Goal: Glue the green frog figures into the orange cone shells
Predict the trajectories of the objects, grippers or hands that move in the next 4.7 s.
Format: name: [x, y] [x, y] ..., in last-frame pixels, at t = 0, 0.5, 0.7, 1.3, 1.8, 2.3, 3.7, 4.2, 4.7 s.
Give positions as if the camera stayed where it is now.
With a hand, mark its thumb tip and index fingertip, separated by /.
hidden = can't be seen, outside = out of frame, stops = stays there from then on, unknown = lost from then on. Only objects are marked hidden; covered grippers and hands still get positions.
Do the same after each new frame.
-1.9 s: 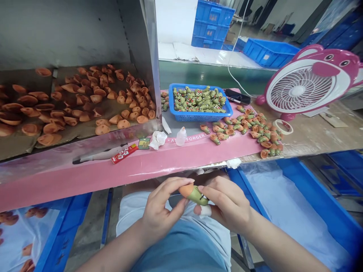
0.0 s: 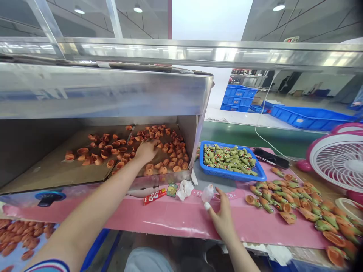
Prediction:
clear plastic glue bottle: [208, 193] [209, 195] [215, 195] [266, 238] outside outside outside stops
orange cone shell: hidden hidden hidden [191, 250] [206, 255] stops
left hand: [160, 147]/[160, 143] [164, 140]/[164, 137] [164, 137]/[165, 138] [191, 247]/[194, 242] [210, 253]/[212, 249] stops
right hand: [209, 204]/[216, 190] [207, 202]/[211, 190] [211, 200]/[213, 194] [269, 244]/[268, 232] outside outside outside outside outside

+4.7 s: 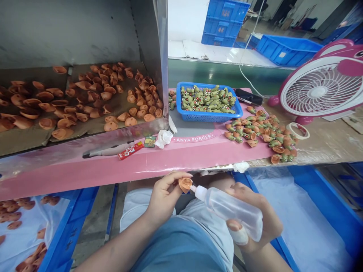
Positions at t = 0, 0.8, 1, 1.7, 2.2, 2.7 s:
clear plastic glue bottle: [230, 210] [228, 210] [230, 209] [225, 205] [226, 206] [224, 203]
right hand: [228, 217]/[233, 192] [226, 216]/[231, 192] [228, 216]/[233, 193] [220, 213]/[229, 190] [221, 211]/[228, 193] [219, 207]/[225, 189]

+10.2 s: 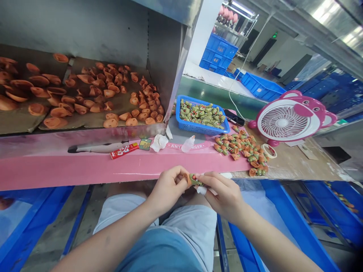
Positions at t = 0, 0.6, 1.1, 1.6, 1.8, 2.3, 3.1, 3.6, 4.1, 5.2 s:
orange cone shell: [188, 181] [190, 182] [190, 186] [191, 189] [192, 190] [194, 188] [194, 189] [188, 182] stops
green frog figure: [195, 180] [197, 180] [198, 184] [198, 186] [198, 187] [200, 184] [200, 186] [197, 185] [199, 188] [199, 188]
left hand: [190, 179]/[190, 182] [191, 179]/[195, 177] [193, 182]/[193, 182] [192, 185]/[193, 184] [193, 186]/[193, 186] [195, 185]/[192, 187] [193, 186]/[193, 185] [184, 187]/[186, 183] [189, 190]/[187, 175] [190, 189]/[189, 177]
right hand: [205, 186]/[195, 179] [210, 187]/[198, 179] [209, 190]/[199, 185] [211, 191]/[199, 187] [212, 193]/[200, 189] [212, 193]/[201, 188] [206, 192]/[197, 184] [197, 185]/[198, 188] [199, 193]/[196, 186] [198, 193]/[195, 188]

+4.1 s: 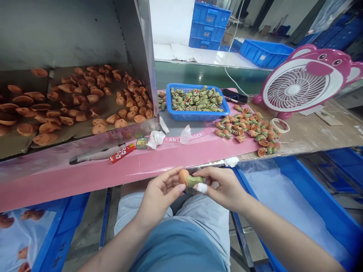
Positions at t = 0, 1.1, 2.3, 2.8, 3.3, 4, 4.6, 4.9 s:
clear plastic glue bottle: [185, 134] [185, 134] [185, 134] [192, 136] [201, 135] [229, 176] [215, 192] [216, 192]
orange cone shell: [184, 177] [186, 177] [212, 131] stops
green frog figure: [195, 181] [196, 182] [215, 134] stops
orange cone shell: hidden hidden hidden hidden [143, 152] [176, 180] stops
left hand: [186, 185]/[184, 169] [188, 183]/[187, 170] [90, 110]/[94, 105] [89, 81]/[90, 81] [141, 152]/[141, 153] [179, 178]/[180, 174] [177, 181]/[182, 176] [177, 180]/[181, 175]
right hand: [197, 186]/[194, 179] [196, 187]/[194, 181] [184, 144]/[191, 130] [187, 140]/[190, 135] [200, 141]/[203, 136] [230, 182]/[228, 166] [211, 198]/[215, 176] [211, 197]/[217, 179]

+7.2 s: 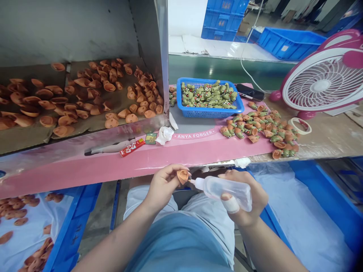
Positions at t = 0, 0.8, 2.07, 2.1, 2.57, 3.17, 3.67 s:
clear plastic glue bottle: [225, 191] [225, 191] [190, 134] stops
orange cone shell: [183, 176] [183, 177] hidden hidden hidden [167, 165] [182, 171]
green frog figure: hidden hidden hidden hidden hidden [208, 115] [193, 170]
right hand: [220, 194]/[223, 181] [218, 195]/[223, 181] [200, 136]/[199, 124] [205, 130]/[202, 120] [208, 98]/[209, 93] [209, 115]/[208, 111] [201, 175]/[196, 170]

